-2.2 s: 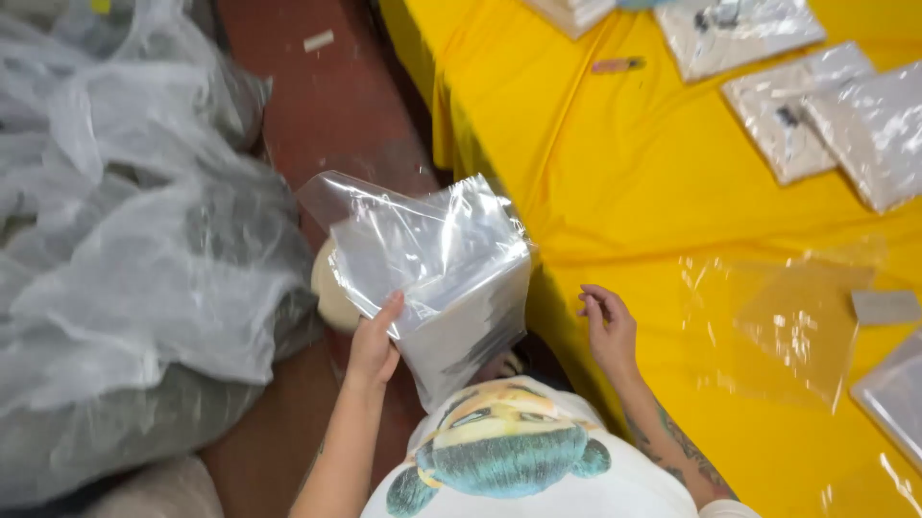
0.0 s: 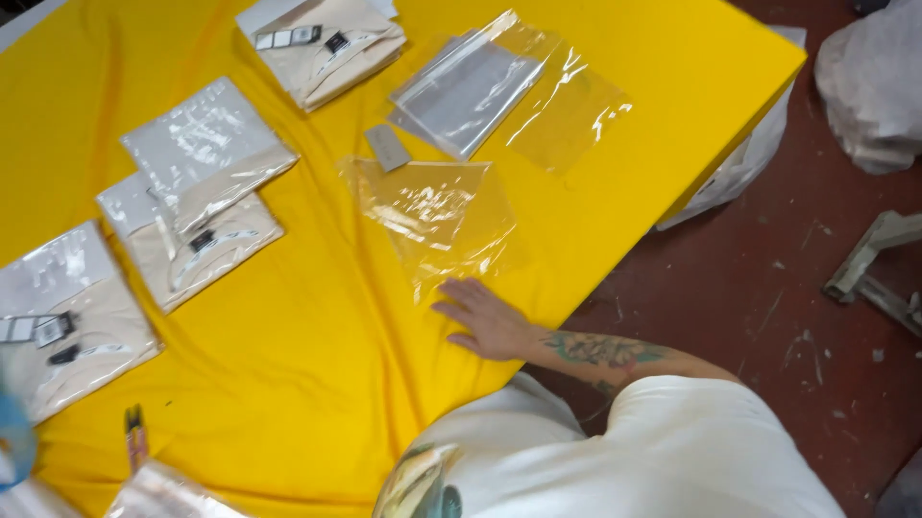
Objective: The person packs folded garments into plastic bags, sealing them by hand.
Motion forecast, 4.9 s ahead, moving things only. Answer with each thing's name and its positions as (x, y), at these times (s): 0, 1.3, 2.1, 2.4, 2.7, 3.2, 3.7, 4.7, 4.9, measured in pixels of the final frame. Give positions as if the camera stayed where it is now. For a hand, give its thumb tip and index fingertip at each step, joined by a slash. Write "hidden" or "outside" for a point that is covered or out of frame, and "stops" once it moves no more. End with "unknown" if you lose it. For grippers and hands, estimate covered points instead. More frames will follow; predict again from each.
stack of clear plastic bags: hidden outside outside outside outside outside outside (515, 187) (539, 171)
right hand: (447, 339)/(434, 307) (417, 415)/(383, 384) (411, 396)/(386, 374) (303, 513)/(269, 496) (203, 501)/(212, 457) outside outside/(170, 496) (560, 233)/(559, 225) (561, 229)/(555, 224)

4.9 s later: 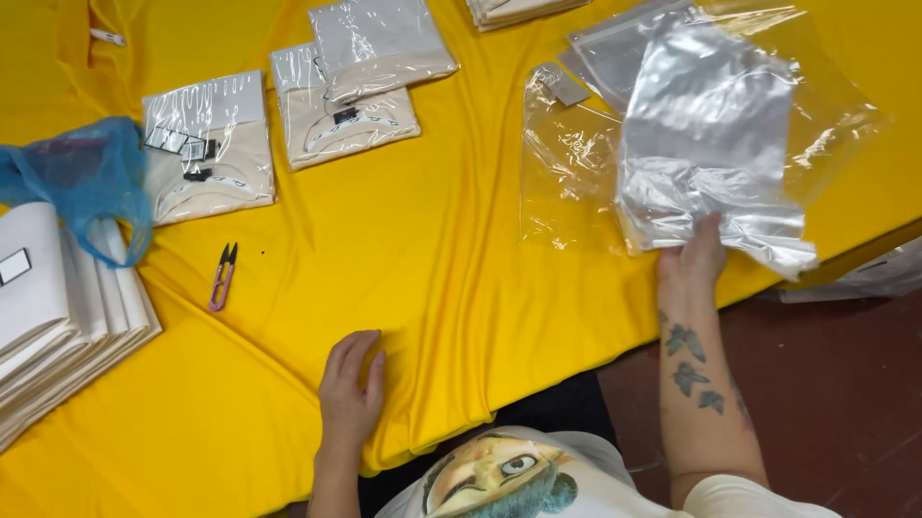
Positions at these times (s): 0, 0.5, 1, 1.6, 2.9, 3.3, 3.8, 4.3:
stack of clear plastic bags: (709, 141) (672, 159) stops
single clear plastic bag: hidden hidden (658, 147) (407, 157) (400, 179) (387, 184) (380, 183) (374, 175)
left hand: (377, 356)/(376, 335) (375, 349)/(378, 334) (376, 346)/(378, 330) (341, 277)/(324, 261) (346, 247)/(321, 221) (322, 248)/(299, 231) (291, 253)/(275, 239) (344, 246)/(323, 236)
right hand: (715, 210)/(704, 207) (573, 221)/(553, 217) (653, 174)/(653, 156) (401, 219)/(386, 200) (373, 293)/(358, 234) (377, 269)/(363, 250) (381, 269)/(366, 251) (382, 253)/(366, 241)

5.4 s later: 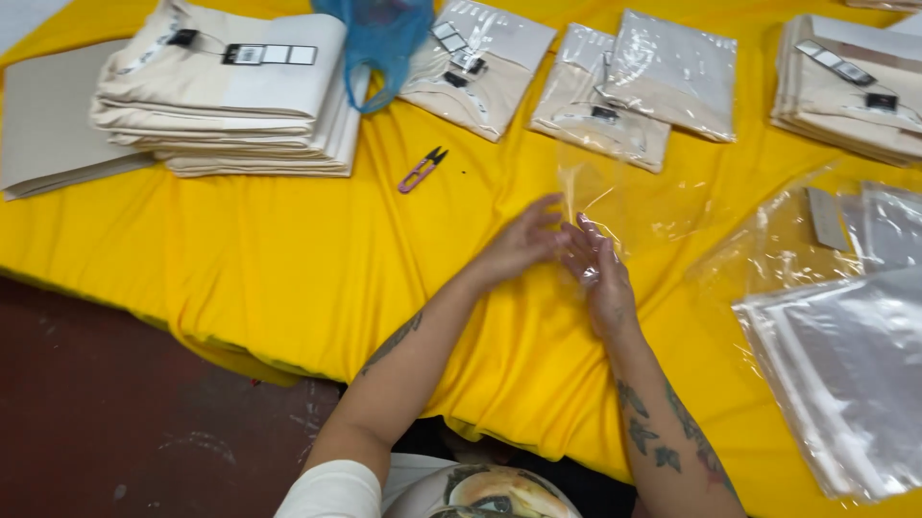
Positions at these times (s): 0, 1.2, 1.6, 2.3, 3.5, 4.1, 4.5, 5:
single clear plastic bag: (634, 216) (431, 193) (431, 193) (539, 207) (599, 203) (594, 211) (610, 218) (610, 219)
folded cream T-shirt with tag and paper: (223, 65) (236, 65) (248, 67) (365, 275) stops
left hand: (559, 231)/(553, 189) (171, 52)/(138, 51) (160, 66)/(145, 58) (320, 218)/(310, 181) (567, 208)/(546, 187) (473, 191)/(486, 198) (503, 208)/(520, 214) (525, 205)/(534, 207)
right hand: (611, 237)/(580, 216) (346, 61)/(344, 76) (308, 86)/(321, 79) (472, 272)/(488, 228) (560, 228)/(566, 196) (555, 224)/(541, 201) (584, 213)/(562, 188) (594, 208)/(566, 185)

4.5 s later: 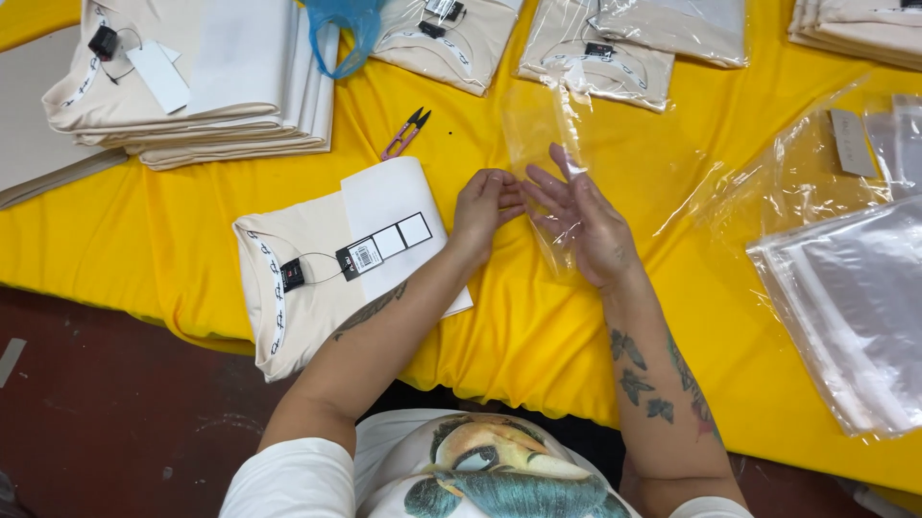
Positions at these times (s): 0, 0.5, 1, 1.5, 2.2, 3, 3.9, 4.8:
single clear plastic bag: (612, 180) (613, 181) (621, 185) (604, 96) (575, 162) (596, 178) (590, 165) (562, 187)
left hand: (496, 175)/(515, 180) (519, 170)/(529, 171) (529, 159)/(519, 153) (578, 152)/(615, 115) (536, 228)/(542, 229) (540, 213)/(507, 189) (476, 172)/(467, 133) (371, 209)/(363, 190)
right hand: (584, 175)/(558, 148) (595, 169)/(562, 144) (556, 201)/(522, 164) (559, 178)/(590, 140) (510, 269)/(542, 179) (572, 180)/(543, 157) (538, 199)/(534, 211) (530, 205)/(530, 171)

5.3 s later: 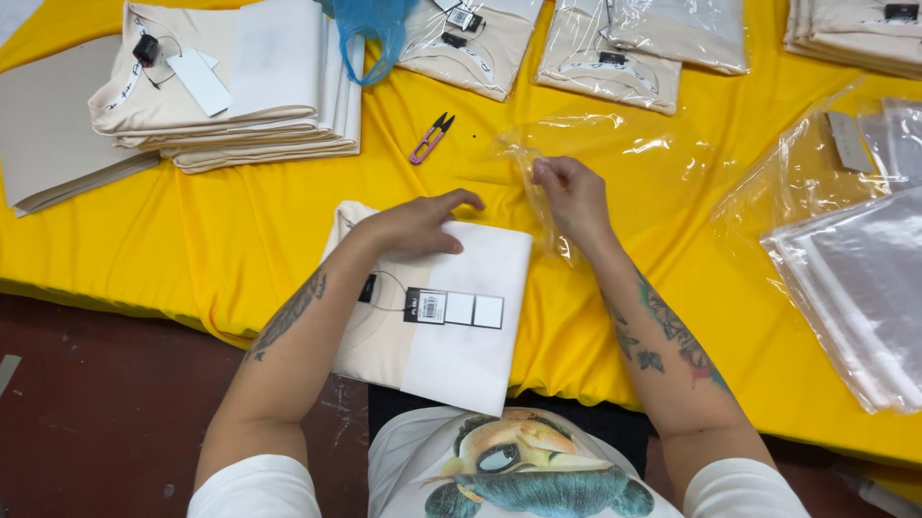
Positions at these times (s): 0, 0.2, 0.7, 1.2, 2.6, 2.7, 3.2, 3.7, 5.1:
single clear plastic bag: (612, 176) (623, 174) (636, 175) (653, 169) (632, 152) (631, 150) (620, 149) (618, 141) (624, 146)
folded cream T-shirt with tag and paper: (425, 305) (450, 280) (472, 251) (513, 284) (507, 265) (518, 261) (545, 267) (551, 272) (559, 263)
left hand: (459, 244)/(480, 197) (479, 223)/(488, 141) (483, 185)/(489, 156) (525, 215)/(534, 156) (507, 190)/(524, 165) (502, 186)/(513, 161) (519, 189)/(504, 155) (543, 195)/(545, 172) (541, 202)/(548, 151)
right hand: (535, 168)/(535, 177) (536, 202)/(543, 207) (565, 247)/(563, 224) (595, 189)/(597, 171) (574, 221)/(567, 191) (589, 213)/(582, 180) (630, 197)/(630, 193) (591, 172)/(576, 140) (671, 197)/(669, 188)

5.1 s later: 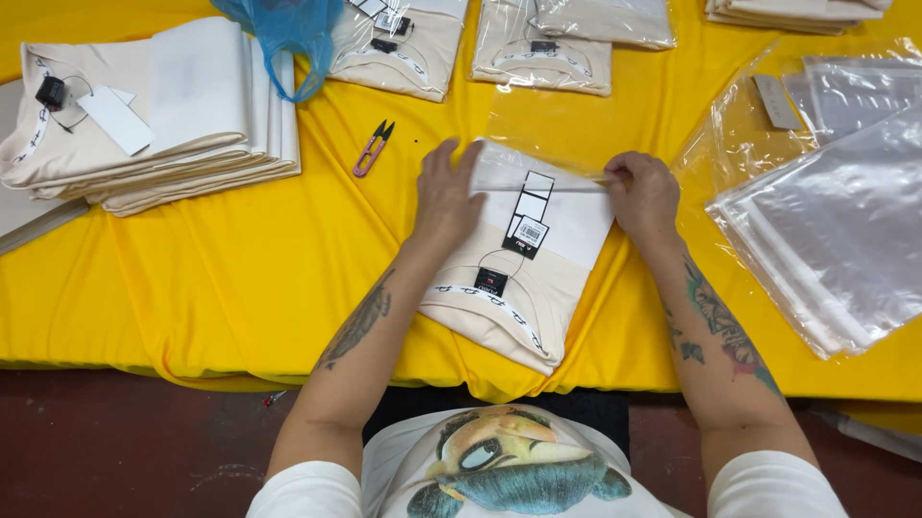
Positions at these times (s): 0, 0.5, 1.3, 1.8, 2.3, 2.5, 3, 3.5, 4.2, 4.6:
single clear plastic bag: (562, 132) (573, 132) (555, 135) (557, 134) (532, 129) (547, 130) (556, 131) (547, 124) (542, 130) (528, 143)
folded cream T-shirt with tag and paper: (516, 256) (510, 252) (503, 255) (488, 251) (493, 248) (489, 251) (482, 253) (497, 253) stops
left hand: (488, 198)/(488, 146) (573, 162)/(583, 156) (600, 141)/(609, 131) (598, 175)/(619, 158) (511, 166)/(531, 152) (520, 167)/(544, 153) (472, 150)/(494, 143) (452, 134)/(468, 131) (431, 168)/(434, 171) (437, 179)/(439, 183)
right hand: (615, 176)/(612, 168) (629, 153)/(652, 142) (597, 207)/(619, 185) (572, 192)/(609, 158) (573, 184)/(598, 173) (565, 164)/(580, 161) (548, 179)/(573, 173) (562, 181)/(570, 170) (564, 183)/(577, 168) (582, 192)/(582, 194)

